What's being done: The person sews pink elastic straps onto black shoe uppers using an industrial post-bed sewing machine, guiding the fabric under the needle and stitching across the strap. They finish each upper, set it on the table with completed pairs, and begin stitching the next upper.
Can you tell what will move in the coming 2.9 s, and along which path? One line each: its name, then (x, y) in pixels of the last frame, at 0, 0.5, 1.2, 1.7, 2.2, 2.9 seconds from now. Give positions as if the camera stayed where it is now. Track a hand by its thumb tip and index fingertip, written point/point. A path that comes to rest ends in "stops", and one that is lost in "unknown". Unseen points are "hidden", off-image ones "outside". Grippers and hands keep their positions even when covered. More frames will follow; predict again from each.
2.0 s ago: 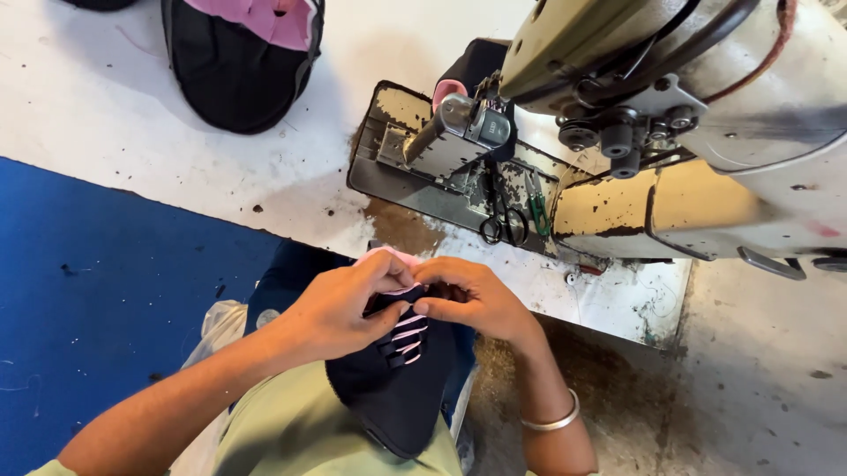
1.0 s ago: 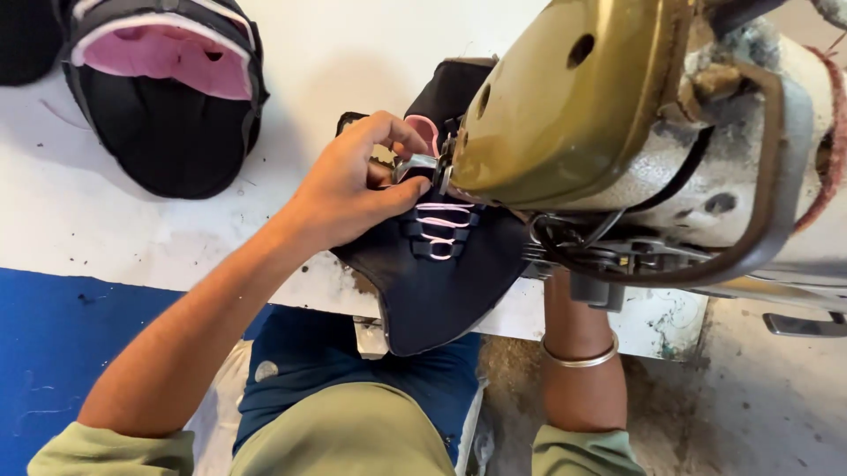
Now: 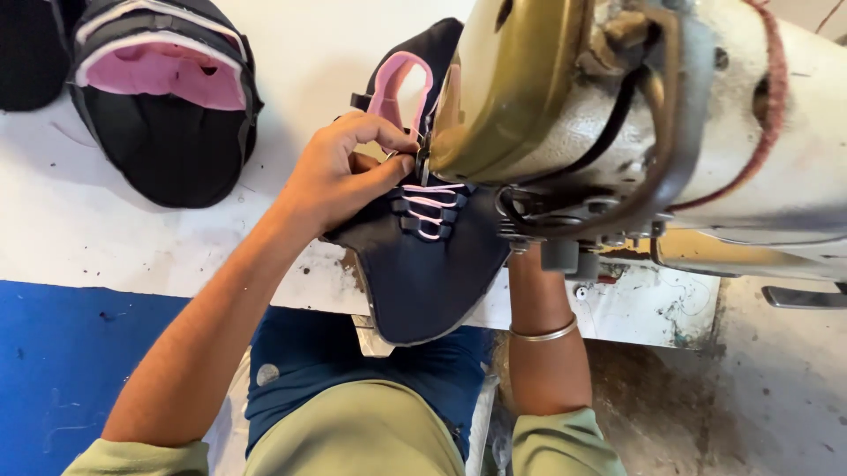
black shoe upper with pink laces: (423, 249) (419, 248) (422, 245) (418, 245) (416, 244) (412, 98)
black shoe upper with pink laces: (413, 79) (413, 79) (413, 79) (413, 79) (413, 79) (401, 20)
sewing machine reverse lever: (803, 297) (795, 308) (750, 297) (802, 305) (805, 299) (805, 299)
left hand: (404, 164)/(407, 150) (401, 160)/(404, 150) (406, 156)/(410, 146) (402, 154)/(406, 142) (397, 157)/(399, 150) (429, 81)/(400, 27)
right hand: (506, 185)/(512, 172) (684, 261)/(759, 276) (665, 262)/(677, 277) (709, 260)/(714, 271) (718, 279)/(728, 291) (485, 268)/(469, 278)

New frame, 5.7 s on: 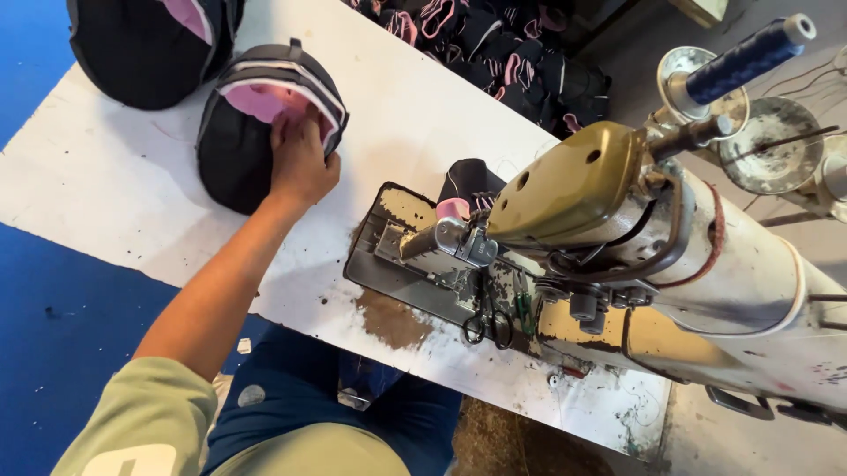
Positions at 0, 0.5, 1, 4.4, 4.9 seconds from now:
black shoe upper with pink laces: (265, 139) (341, 298) (352, 346) (272, 320) (252, 345)
left hand: (334, 154)/(313, 114) (325, 301)/(319, 272) (325, 361)/(292, 347) (291, 327)/(289, 305) (293, 377)/(277, 335)

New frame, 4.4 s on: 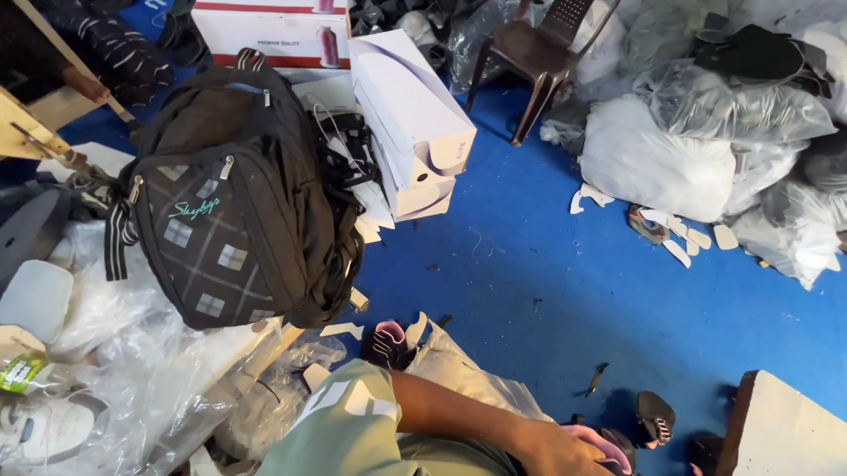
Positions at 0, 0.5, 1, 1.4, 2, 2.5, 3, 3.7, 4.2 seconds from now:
black shoe upper with pink laces: (598, 452) (603, 448) outside outside outside (636, 466) outside outside outside
left hand: (594, 472)/(614, 473) outside outside outside outside (596, 449)/(678, 464) outside outside outside

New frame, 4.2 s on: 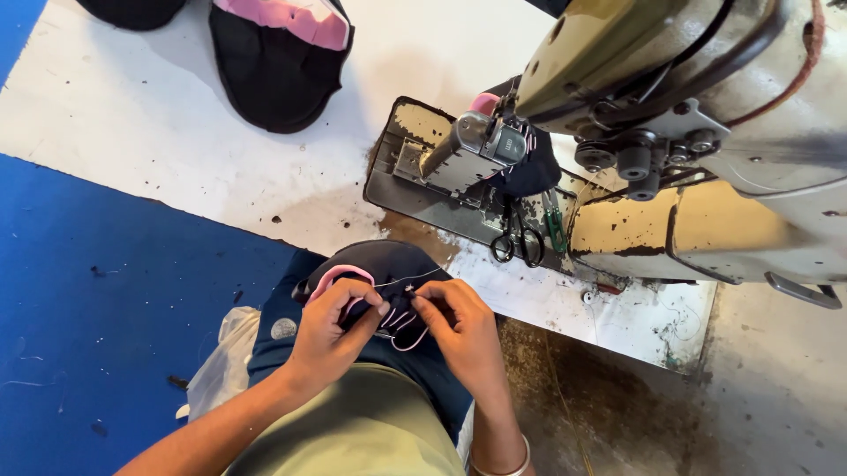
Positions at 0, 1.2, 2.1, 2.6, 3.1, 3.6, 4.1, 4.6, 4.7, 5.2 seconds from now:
black shoe upper with pink laces: (384, 297) (405, 307) (397, 297) (398, 299) (407, 336) (405, 288) (400, 294) (404, 301) (404, 304) (393, 310)
left hand: (378, 309)/(374, 301) (366, 323)/(380, 270) (375, 352)/(388, 287) (370, 330)/(387, 284) (374, 345)/(384, 281) (383, 296)/(380, 273) (380, 300)/(391, 270) (384, 313)/(399, 282) (382, 313)/(400, 284) (378, 326)/(402, 290)
right hand: (419, 301)/(423, 294) (543, 257)/(539, 258) (396, 344)/(397, 333) (388, 349)/(381, 331) (540, 269)/(530, 266) (420, 290)/(417, 284) (411, 300)/(414, 290) (415, 301)/(415, 293) (413, 304)/(414, 295) (421, 312)/(435, 307)

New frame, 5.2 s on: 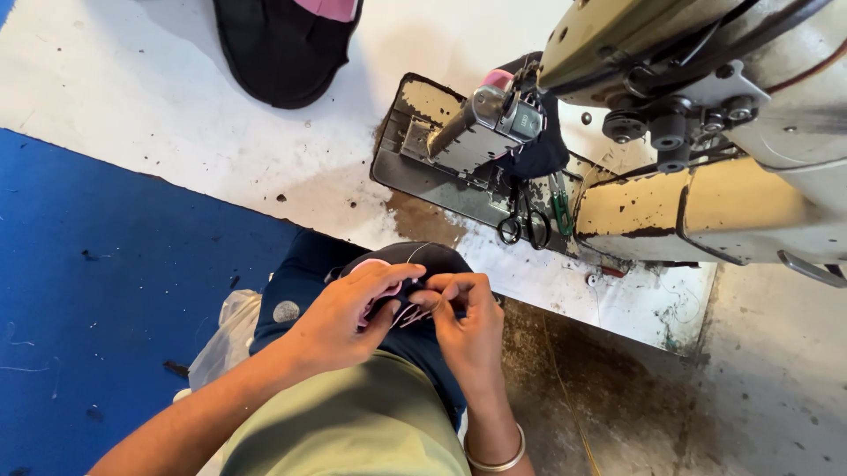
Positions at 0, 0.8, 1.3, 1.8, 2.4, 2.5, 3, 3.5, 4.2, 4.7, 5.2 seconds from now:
black shoe upper with pink laces: (408, 291) (415, 312) (416, 357) (412, 361) (422, 379) (428, 377) (505, 233) (508, 174) (494, 178) (501, 170) (508, 168)
sewing machine reverse lever: (811, 268) (811, 268) (811, 268) (811, 268) (811, 268) (811, 268) (811, 268) (811, 268) (811, 268) (811, 268) (790, 274)
left hand: (393, 306)/(419, 269) (412, 324)/(400, 277) (400, 323)/(410, 287) (411, 316)/(409, 292) (425, 337)/(425, 311) (431, 332)/(433, 305) (501, 187)/(505, 142) (512, 101)/(512, 83) (504, 98)/(508, 85) (501, 99)/(505, 89) (505, 99)/(512, 90)
right hand: (433, 293)/(448, 288) (496, 277)/(495, 271) (436, 320)/(430, 308) (429, 320)/(423, 305) (444, 334)/(433, 308) (452, 327)/(444, 307) (524, 191)/(563, 177) (533, 109)/(541, 79) (542, 127)/(534, 109) (627, 192)/(675, 197) (716, 237)/(771, 257)

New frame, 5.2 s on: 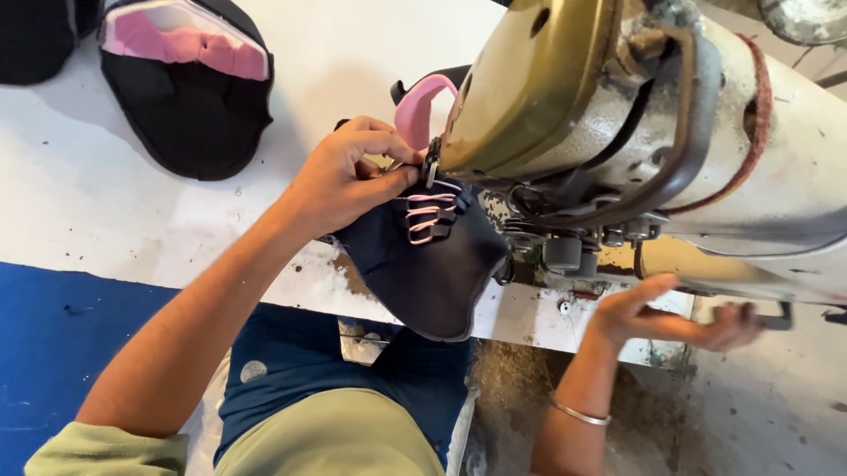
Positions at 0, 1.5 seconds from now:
sewing machine reverse lever: (752, 319) (776, 305)
left hand: (410, 174)/(417, 161) (419, 132)/(416, 125)
right hand: (673, 275)/(731, 298) (566, 265)/(578, 261)

